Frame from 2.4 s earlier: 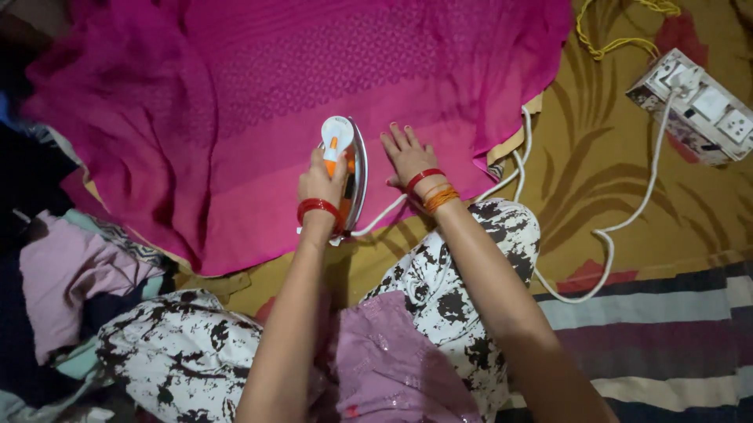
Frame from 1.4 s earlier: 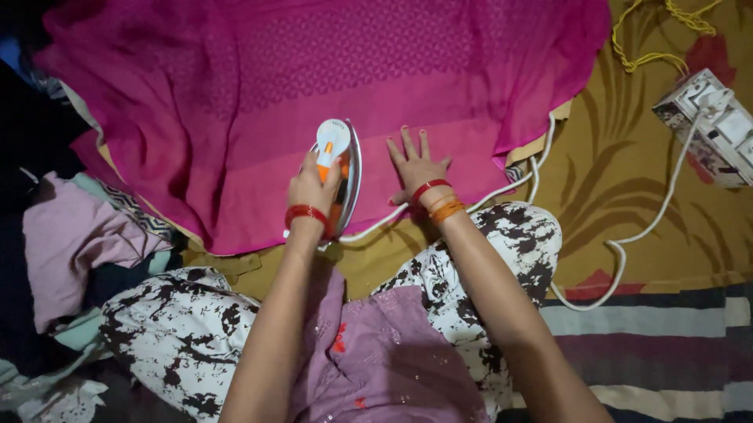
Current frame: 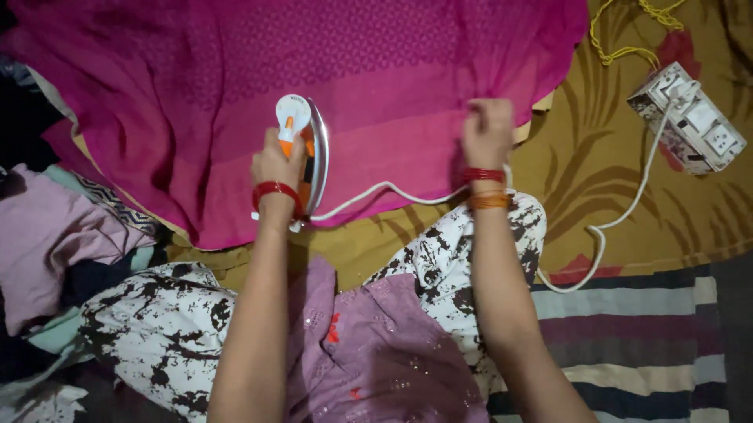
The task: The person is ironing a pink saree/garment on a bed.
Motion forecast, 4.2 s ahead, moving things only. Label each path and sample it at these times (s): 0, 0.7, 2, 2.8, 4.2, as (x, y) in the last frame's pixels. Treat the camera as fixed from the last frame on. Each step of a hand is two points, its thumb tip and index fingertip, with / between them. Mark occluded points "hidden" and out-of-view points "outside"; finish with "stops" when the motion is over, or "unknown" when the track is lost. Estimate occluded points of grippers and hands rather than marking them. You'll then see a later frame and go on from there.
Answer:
orange and white electric iron: (299, 153) (281, 150) (241, 144) (255, 106) (306, 91)
left hand: (297, 136)/(282, 139) (275, 133)/(261, 136) (235, 121)/(224, 129) (250, 85)/(237, 95) (304, 70)/(290, 76)
right hand: (478, 115)/(476, 104) (353, 160)/(353, 116) (352, 169)/(352, 127) (353, 163)/(352, 120) (377, 139)/(385, 89)

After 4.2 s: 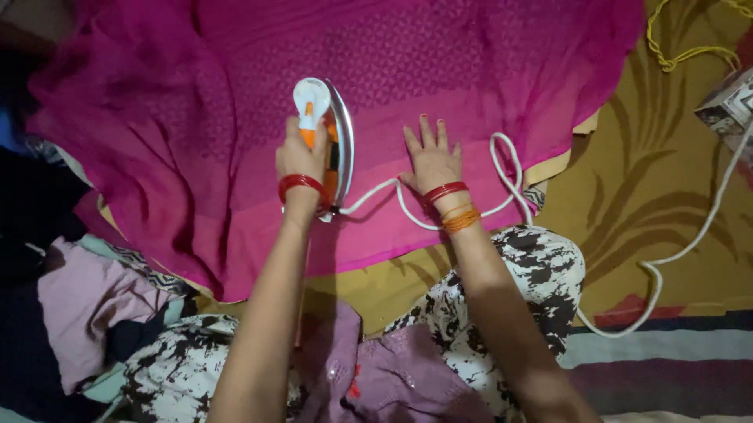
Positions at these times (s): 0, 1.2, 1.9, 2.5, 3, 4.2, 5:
orange and white electric iron: (322, 140) (362, 123) (415, 122) (447, 64) (463, 131) (403, 125) (368, 176)
left hand: (320, 120)/(305, 125) (305, 190)/(286, 167) (313, 198)/(292, 169) (316, 199)/(295, 168) (316, 203)/(296, 175) (322, 204)/(295, 175) (330, 234)/(301, 189)
right hand: (400, 180)/(407, 126) (349, 114)/(370, 72) (419, 106)/(427, 70) (451, 39)/(466, 4) (466, 110)/(487, 85) (415, 124)/(419, 105) (360, 176)/(381, 155)

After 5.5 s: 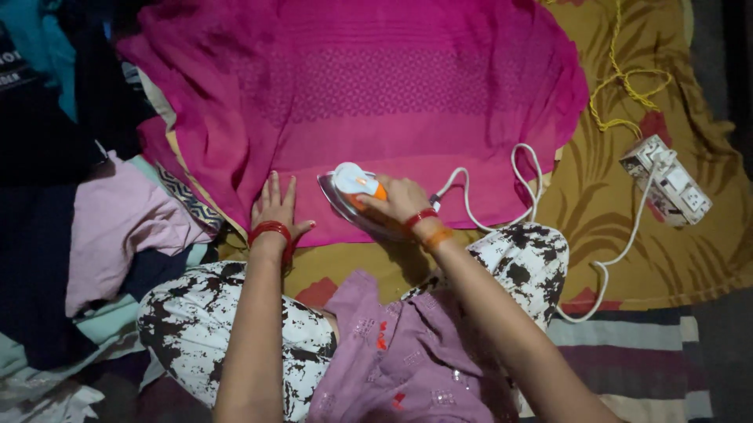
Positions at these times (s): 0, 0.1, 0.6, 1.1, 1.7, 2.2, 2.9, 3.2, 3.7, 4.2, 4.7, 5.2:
orange and white electric iron: (362, 199) (357, 186) (341, 202) (330, 176) (316, 155) (350, 193) (387, 186) (386, 141) (372, 135) (374, 55) (391, 73) (434, 35)
left hand: (313, 228)/(292, 176) (314, 226)/(293, 176) (297, 205)/(283, 180) (291, 198)/(288, 174) (292, 192)/(291, 163) (314, 188)/(298, 152) (324, 202)/(316, 161) (318, 182)/(312, 162) (329, 154)/(323, 133) (342, 149)/(333, 96) (339, 140)/(328, 95) (347, 141)/(336, 95)
right hand: (360, 200)/(373, 178) (351, 182)/(369, 163) (339, 203)/(357, 190) (330, 157)/(326, 165) (316, 133)/(323, 141) (356, 178)/(364, 178) (390, 162)/(403, 167) (385, 127)/(405, 125) (373, 120)/(392, 123) (376, 43)/(397, 45) (393, 58)/(414, 62) (439, 18)/(459, 27)

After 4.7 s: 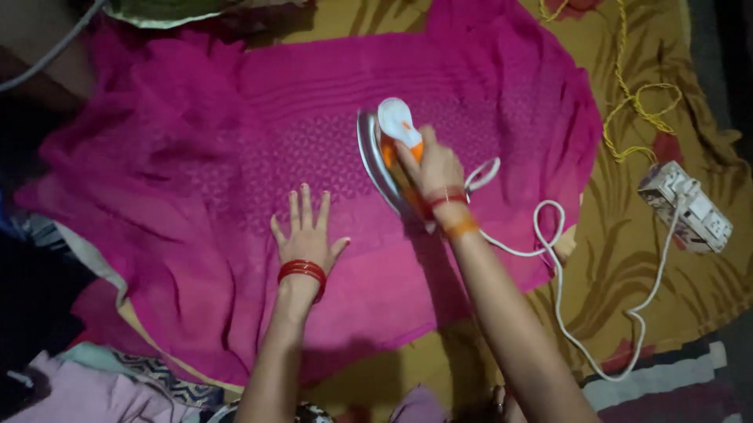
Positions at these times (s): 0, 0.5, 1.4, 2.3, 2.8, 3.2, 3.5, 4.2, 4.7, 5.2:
orange and white electric iron: (395, 155) (431, 91) (376, 103) (316, 124) (322, 145) (331, 162) (327, 126) (426, 151) (457, 191) (486, 181)
left hand: (348, 239)/(324, 190) (357, 238)/(333, 186) (357, 243)/(333, 188) (335, 230)/(299, 186) (332, 228)/(296, 182) (337, 230)/(298, 182) (341, 232)/(305, 181) (334, 222)/(298, 180) (384, 243)/(366, 201) (390, 248)/(382, 210)
right hand: (396, 140)/(420, 136) (436, 73)/(459, 76) (374, 91)/(397, 82) (315, 118)/(338, 107) (319, 140)/(342, 128) (335, 159)/(354, 147) (328, 122)/(347, 107) (431, 142)/(452, 139) (463, 181)/(477, 173) (491, 170)/(508, 167)

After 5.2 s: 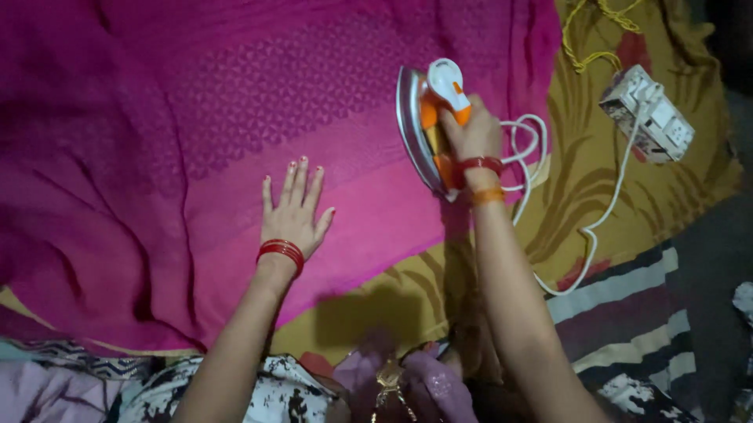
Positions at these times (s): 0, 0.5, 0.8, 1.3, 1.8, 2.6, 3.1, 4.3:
orange and white electric iron: (437, 126) (394, 207) (378, 181) (366, 238) (330, 220) (314, 221) (348, 239) (441, 171)
left hand: (331, 210)/(318, 168) (291, 243)/(264, 208) (293, 242)/(265, 208) (282, 247)/(248, 218) (274, 252)/(243, 223) (269, 248)/(235, 225) stops
right hand: (441, 112)/(461, 108) (406, 206)/(415, 185) (386, 179)/(396, 163) (383, 244)/(376, 216) (341, 220)/(337, 191) (308, 224)/(312, 194) (341, 238)/(351, 213) (441, 152)/(452, 150)

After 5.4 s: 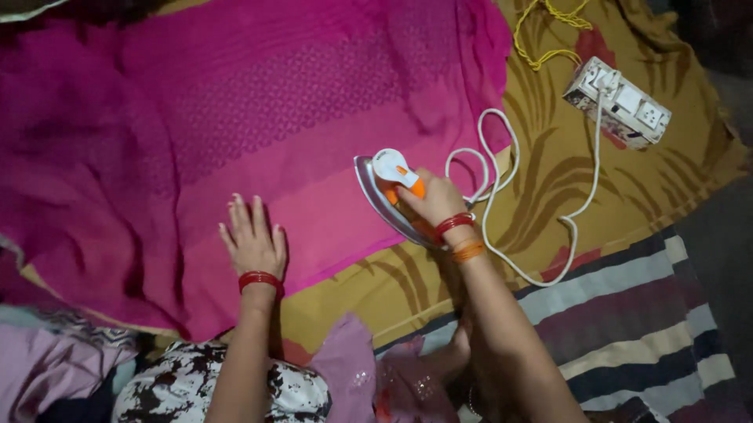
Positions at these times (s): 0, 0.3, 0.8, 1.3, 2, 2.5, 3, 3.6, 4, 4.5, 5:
orange and white electric iron: (398, 195) (383, 157) (349, 200) (340, 143) (286, 92) (267, 94) (252, 45) (325, 111) (352, 36) (390, 131) (394, 89)
left hand: (275, 224)/(249, 196) (280, 215)/(251, 188) (296, 215)/(263, 177) (291, 217)/(258, 166) (292, 206)/(253, 157) (291, 207)/(254, 155) (296, 197)/(261, 151) (291, 198)/(260, 154) (297, 193)/(268, 149) (295, 194)/(264, 152) (308, 196)/(270, 146)
right hand: (399, 187)/(413, 176) (386, 153)/(401, 140) (357, 199)/(365, 176) (345, 142)/(360, 130) (296, 91)/(307, 74) (277, 91)/(283, 70) (258, 41)/(266, 22) (327, 104)/(343, 88) (357, 24)/(370, 9) (396, 118)/(411, 106) (399, 80)/(412, 66)

